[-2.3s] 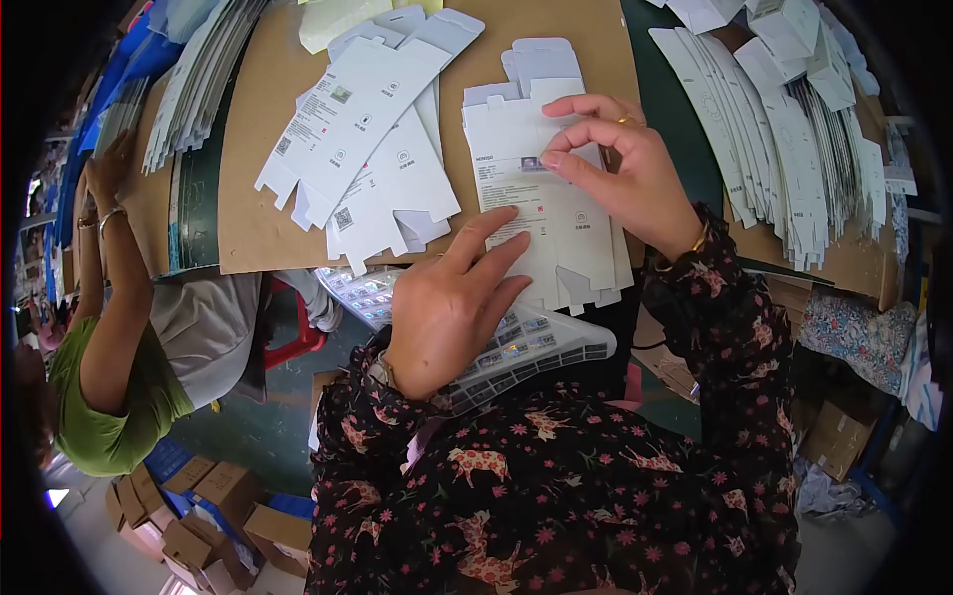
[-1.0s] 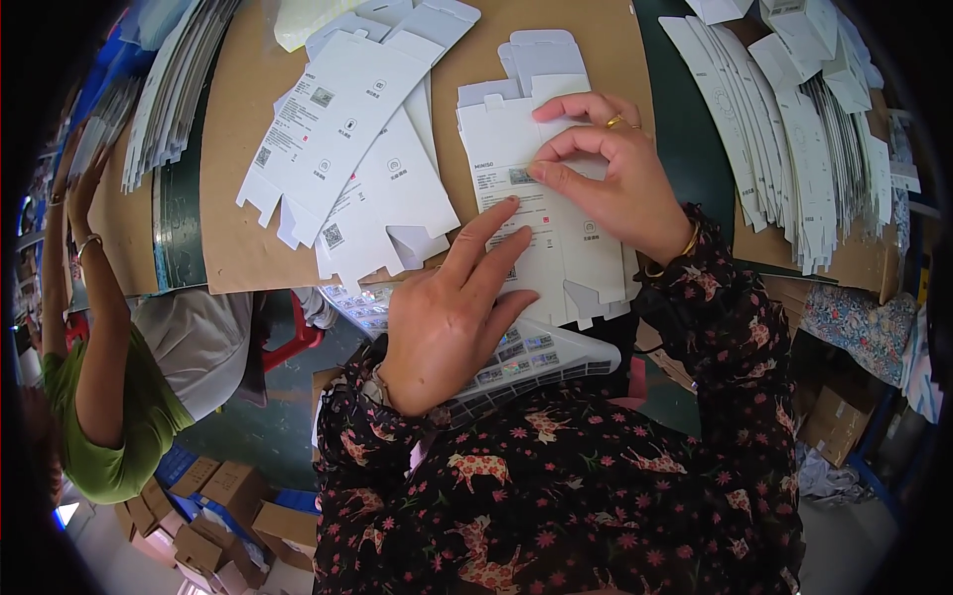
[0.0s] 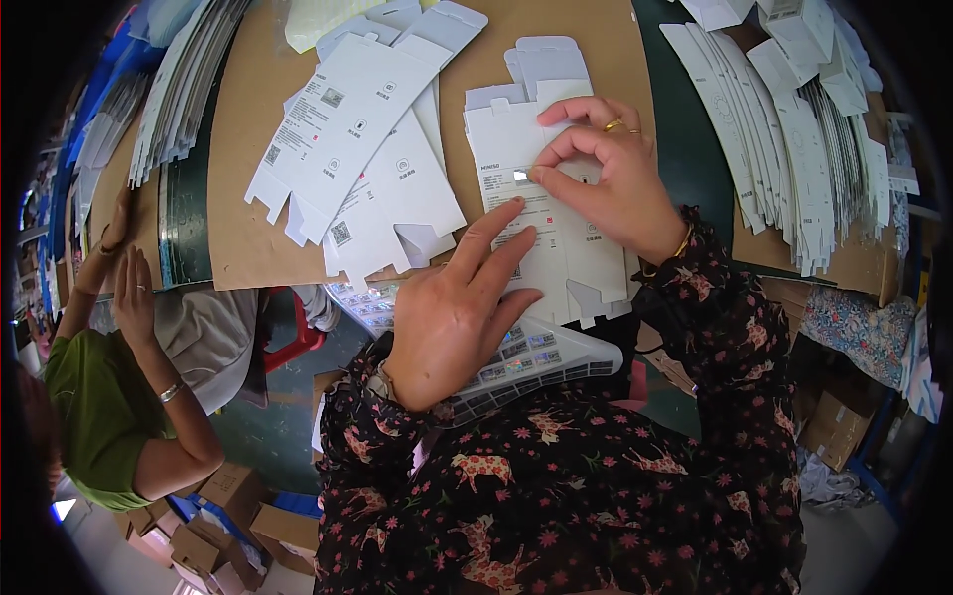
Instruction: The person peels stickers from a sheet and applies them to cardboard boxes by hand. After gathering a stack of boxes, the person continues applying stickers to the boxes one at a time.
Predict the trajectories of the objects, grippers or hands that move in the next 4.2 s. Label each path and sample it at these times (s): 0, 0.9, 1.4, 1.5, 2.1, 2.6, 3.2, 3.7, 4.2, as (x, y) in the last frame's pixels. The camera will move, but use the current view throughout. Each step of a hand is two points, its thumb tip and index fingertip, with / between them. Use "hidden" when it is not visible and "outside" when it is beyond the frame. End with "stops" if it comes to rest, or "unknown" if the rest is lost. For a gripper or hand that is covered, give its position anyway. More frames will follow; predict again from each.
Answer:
holographic sticker sheet: (503, 358) (472, 393) (495, 402) (500, 402) (480, 425) (420, 378) (431, 394) (445, 363) (479, 365)
flat white box: (548, 204) (548, 204) (565, 194) (567, 193) (539, 136) (342, 190) (342, 190) hidden hidden
small holographic sticker: (523, 176) (525, 170) (544, 156) (547, 156) (517, 101) (303, 181) hidden hidden hidden
left hand: (524, 295)/(526, 238) (505, 330)/(496, 283) (518, 331)/(513, 274) (524, 328)/(524, 272) (457, 349)/(436, 289) (384, 306)/(342, 271) (387, 396)/(374, 342) (381, 362)/(369, 325) (422, 362)/(417, 322)
right hand: (542, 175)/(552, 170) (625, 177)/(627, 154) (623, 214)/(621, 198) (624, 214)/(624, 193) (610, 197)/(592, 172) (511, 301)/(489, 254) (555, 392)/(540, 374) (585, 388)/(574, 377) (587, 352)/(584, 296)

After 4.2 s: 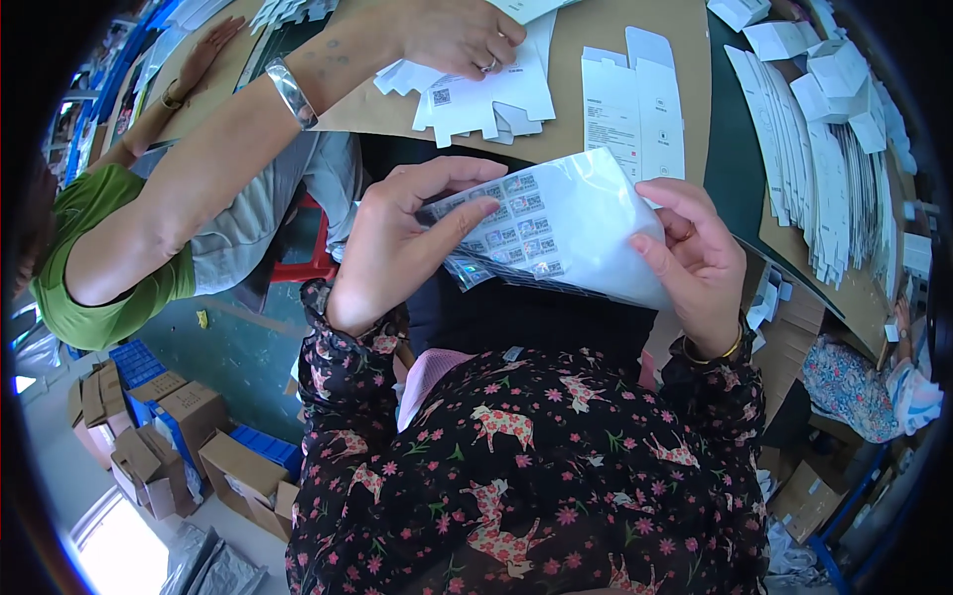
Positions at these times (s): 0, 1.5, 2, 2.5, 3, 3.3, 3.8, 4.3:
holographic sticker sheet: (539, 228) (576, 232) (574, 232) (520, 262) (546, 241) (551, 228) (554, 219) hidden
flat white box: (636, 116) (636, 116) (636, 116) (636, 116) (641, 136) (632, 142) stops
small holographic sticker: hidden hidden (585, 191) (670, 139) (626, 120) (625, 127) (619, 130) (616, 130)
left hand: (486, 208)/(494, 169) (560, 194)/(557, 129) (562, 192)/(559, 129) (519, 178)/(525, 166) (597, 181)/(605, 144) stops
right hand: (637, 246)/(644, 188) (601, 204)/(609, 187) (600, 204)/(609, 193) (692, 147)/(695, 144) (645, 122)/(648, 122) (644, 128)/(647, 129) stops

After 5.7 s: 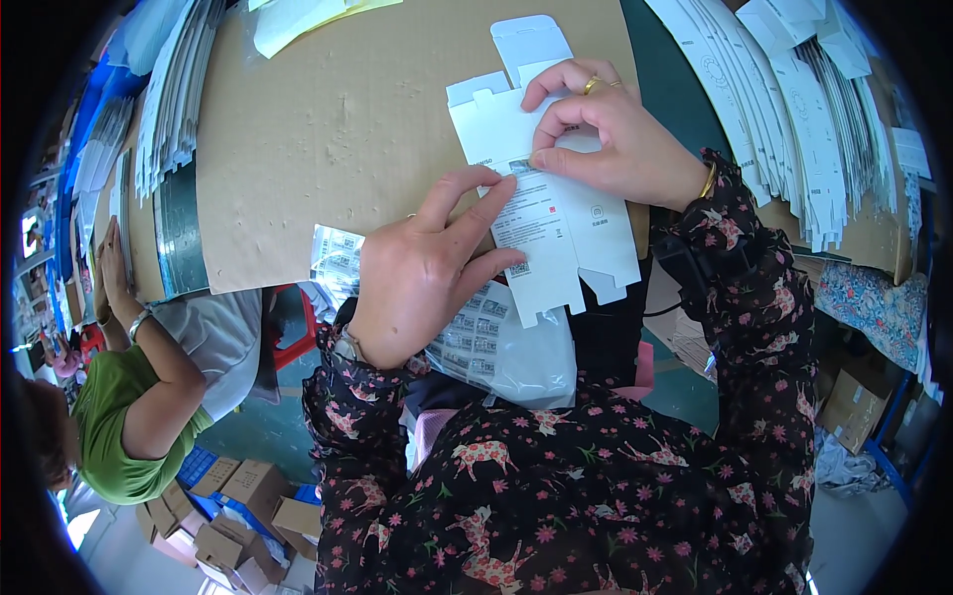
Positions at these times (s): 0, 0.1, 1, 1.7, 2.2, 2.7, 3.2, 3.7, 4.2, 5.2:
holographic sticker sheet: (476, 330) (476, 330) hidden hidden (476, 332) (477, 331) (476, 337) (443, 375) (480, 376) (231, 261)
flat white box: (546, 181) (546, 181) (546, 181) (546, 181) (546, 181) (546, 181) (546, 181) (540, 181) (521, 161) (111, 134)
small holographic sticker: hidden hidden (525, 160) (521, 169) (520, 168) (519, 165) (520, 164) (522, 163) (502, 122) (116, 103)

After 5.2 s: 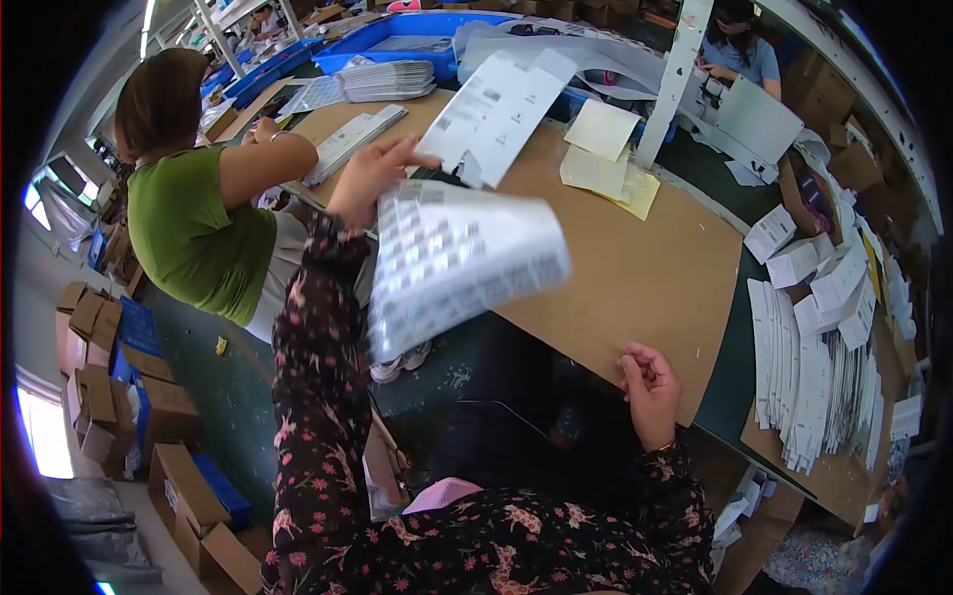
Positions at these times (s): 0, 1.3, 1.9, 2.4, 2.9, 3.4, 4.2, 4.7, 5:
holographic sticker sheet: (454, 260) (432, 254) (446, 238) (460, 272) (477, 294) (419, 321) (452, 281) (505, 325) (455, 308)
flat white box: (496, 115) (519, 127) hidden hidden hidden hidden hidden hidden hidden
stack of flat white boxes: hidden (493, 128) (492, 127) (495, 142) (532, 110) (516, 142) (552, 108) (571, 164) (566, 169)
left hand: (412, 142)/(424, 153) (417, 149)/(409, 151) (438, 137)/(439, 154) (458, 181)/(452, 181) (468, 213)/(459, 200) (478, 205)/(482, 205) (508, 176)/(498, 145) (525, 235)/(526, 203) (452, 212)/(459, 212)
right hand: (626, 361)/(626, 348) (512, 155)/(514, 159) (502, 162)/(503, 158) (514, 167)/(513, 164) (541, 157)/(538, 141) (545, 135)/(537, 154) (566, 146)/(588, 127) (586, 206)/(600, 193) (584, 199)/(587, 202)

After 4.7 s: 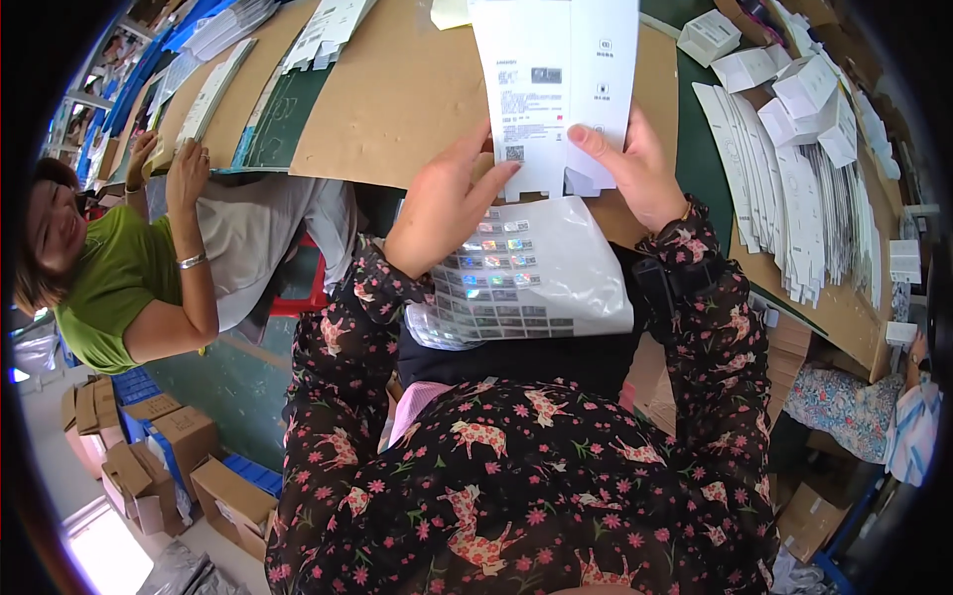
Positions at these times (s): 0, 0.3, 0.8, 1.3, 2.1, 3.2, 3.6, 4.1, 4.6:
holographic sticker sheet: (518, 278) (464, 280) (374, 336) (380, 330) (481, 227) (454, 161) stops
stack of flat white boxes: (557, 89) (547, 91) (328, 8) (309, 7) outside stops
left hand: (510, 173)/(494, 125) (416, 175)/(417, 160) (278, 278)/(294, 267) (291, 263)/(304, 255) (372, 46)/(387, 49) (375, 124)/(355, 109) (361, 154)/(332, 134) (341, 165)/(309, 145) (337, 170)/(303, 154)
right hand: (575, 130)/(581, 98) (572, 121)/(565, 107) (336, 14)/(337, 10) (344, 23)/(370, 18) (533, 86)/(485, 117) (528, 97)/(514, 77) (531, 90)/(519, 77) stops

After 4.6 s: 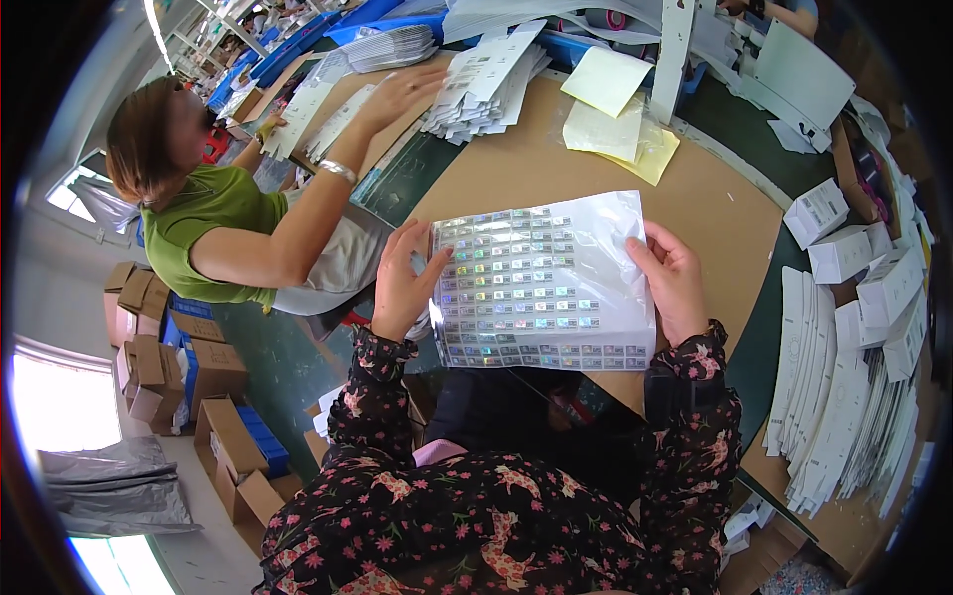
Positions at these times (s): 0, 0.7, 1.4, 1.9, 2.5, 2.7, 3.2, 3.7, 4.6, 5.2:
holographic sticker sheet: (542, 284) (542, 284) (553, 264) (560, 238) (532, 221) (538, 223) (621, 165) (672, 170) (671, 180) (667, 179)
left hand: (445, 252)/(424, 224) (448, 215)/(437, 189) (428, 232)/(404, 209) (441, 244)/(427, 217) (434, 239)/(435, 222) (441, 232)/(440, 219) (487, 180)/(488, 160) (514, 235)/(515, 216) (507, 232)/(518, 232) (426, 202)/(448, 179)
right hand: (629, 242)/(624, 225) (629, 241)/(625, 227) (647, 231)/(636, 219) (679, 227)/(664, 205) (662, 232)/(652, 219) (661, 230)/(654, 223) (725, 219)/(720, 210) (756, 225)/(755, 221) (751, 218)/(743, 214) (732, 215)/(726, 208)

